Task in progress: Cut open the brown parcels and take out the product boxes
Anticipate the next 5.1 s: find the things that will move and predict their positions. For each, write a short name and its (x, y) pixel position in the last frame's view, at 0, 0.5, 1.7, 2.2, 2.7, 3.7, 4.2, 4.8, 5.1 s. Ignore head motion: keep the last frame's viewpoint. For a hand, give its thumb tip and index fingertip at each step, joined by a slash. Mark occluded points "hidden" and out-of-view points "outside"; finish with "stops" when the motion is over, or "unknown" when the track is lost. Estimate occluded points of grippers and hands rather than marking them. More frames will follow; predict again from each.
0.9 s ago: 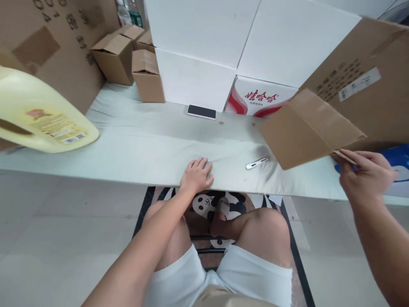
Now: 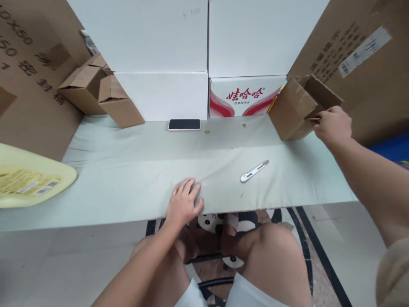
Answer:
open brown carton with notched flaps: (302, 108) (288, 94) (293, 96) stops
narrow plain brown parcel: (120, 101) (120, 101) (121, 100) (109, 129) (191, 167) (202, 179) (209, 188) stops
white utility knife: (254, 171) (254, 171) (254, 171) (254, 171) (254, 171) (257, 173) (261, 176) (240, 183) (250, 181)
left hand: (199, 197)/(200, 184) (199, 198)/(200, 185) (136, 106)/(103, 98) (121, 140)/(80, 131) (180, 193)/(161, 170) (172, 188)/(167, 178) (185, 197)/(180, 188) stops
right hand: (311, 124)/(312, 119) (276, 107)/(293, 88) (213, 190)/(210, 182) (215, 190)/(212, 182) (222, 188)/(218, 182) (252, 176)/(246, 171) (264, 182)/(274, 167) (220, 181)/(237, 183) (231, 176)/(245, 182)

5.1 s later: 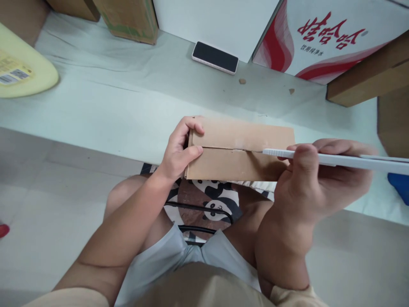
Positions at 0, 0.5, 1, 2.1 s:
narrow plain brown parcel: (240, 150) (241, 148) (242, 148) (252, 154)
white utility knife: (332, 159) (353, 156) (364, 159) (318, 141)
left hand: (204, 149)/(198, 137) (203, 148)/(198, 134) (204, 146)/(197, 133) (213, 120)/(198, 131)
right hand: (301, 143)/(319, 158) (326, 145)/(344, 149) (334, 145)/(351, 154) (325, 160)/(294, 158)

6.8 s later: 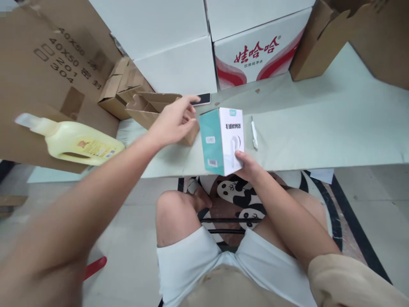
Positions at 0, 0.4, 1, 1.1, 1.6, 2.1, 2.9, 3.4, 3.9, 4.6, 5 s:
narrow plain brown parcel: (157, 115) (161, 118) (161, 118) (161, 118) (161, 118) (161, 118) (183, 87) (338, 83) (323, 52) (316, 52) (316, 52)
teal and white product box: (222, 142) (232, 128) (257, 95) (277, 98) (286, 71) (292, 51) stops
left hand: (198, 125)/(204, 106) (231, 147)/(220, 128) (219, 131)/(212, 118) (216, 138)/(212, 127) (214, 157)/(213, 147) (215, 160)/(214, 149) (214, 160)/(214, 149) (214, 159)/(213, 148) (214, 158)/(212, 148) (165, 117)/(169, 123) (142, 87)/(135, 90)
right hand: (233, 151)/(221, 142) (231, 140)/(244, 119) (260, 111)/(266, 99) (280, 112)/(284, 102) unknown

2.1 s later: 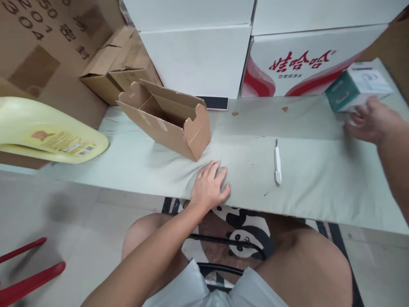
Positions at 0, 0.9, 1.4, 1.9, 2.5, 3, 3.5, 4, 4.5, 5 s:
narrow plain brown parcel: (167, 119) (215, 88) outside (408, 89) outside stops
brown parcel with green print: (134, 68) (134, 68) (134, 68) (134, 68) (134, 68) (139, 70) (133, 74) (159, 147) (218, 168) (228, 167)
white utility knife: (277, 164) (277, 164) (277, 164) (277, 164) (277, 164) (277, 164) (277, 164) (278, 157) (321, 179) (298, 167)
left hand: (226, 184)/(226, 169) (226, 186)/(227, 171) (226, 185)/(226, 169) (225, 183)/(225, 168) (173, 118)/(177, 126) (150, 71)/(139, 72) (145, 90)/(110, 78) (105, 169)/(113, 147) (175, 165)/(173, 157) (196, 168)/(203, 159)
right hand: (369, 97)/(352, 91) (238, 132)/(249, 134) outside (387, 101)/outside (243, 177)/(246, 168) (241, 176)/(245, 168) (242, 176)/(244, 168) (266, 173)/(268, 165) (316, 176)/(327, 163) (297, 169)/(275, 152)

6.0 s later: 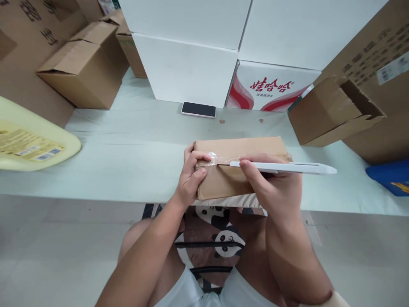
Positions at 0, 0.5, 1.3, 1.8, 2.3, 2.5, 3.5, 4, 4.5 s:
brown parcel with green print: (240, 167) (240, 167) (241, 164) (245, 166) (247, 166) (246, 167) (239, 166) (231, 164) (250, 176)
white utility knife: (281, 167) (319, 161) (336, 159) (372, 161) (354, 153) (348, 154) (334, 151) (293, 166) (293, 166)
left hand: (205, 169)/(208, 161) (203, 169)/(207, 161) (200, 162)/(201, 156) (214, 163)/(203, 157) (217, 167)/(202, 158) (216, 167)/(203, 158) (217, 163)/(202, 154) (196, 157)/(190, 141) (210, 153)/(186, 152)
right hand: (239, 161)/(237, 166) (278, 157)/(277, 162) (312, 145)/(309, 148) (346, 146)/(327, 160) (315, 145)/(303, 161) (314, 143)/(302, 159) (313, 145)/(310, 158) (280, 162)/(277, 153) (368, 152)/(319, 179)

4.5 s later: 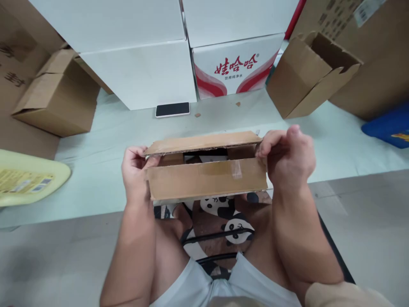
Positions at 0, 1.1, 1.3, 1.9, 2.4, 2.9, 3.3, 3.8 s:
brown parcel with green print: (206, 168) (206, 170) (206, 173) (180, 154) (119, 141) stops
white Super Meal chocolate box: hidden (212, 181) (210, 185) (164, 82) (234, 145) (216, 166) (209, 146) (222, 170)
left hand: (163, 155)/(144, 159) (169, 211)/(154, 193) (159, 204)/(144, 188) (91, 161)/(106, 159) unknown
right hand: (295, 119)/(266, 157) (234, 185)/(236, 162) (228, 196)/(217, 169) (211, 128)/(211, 82) (246, 155)/(245, 150) (238, 163)/(229, 155) (224, 167)/(228, 147) (243, 158)/(251, 140)

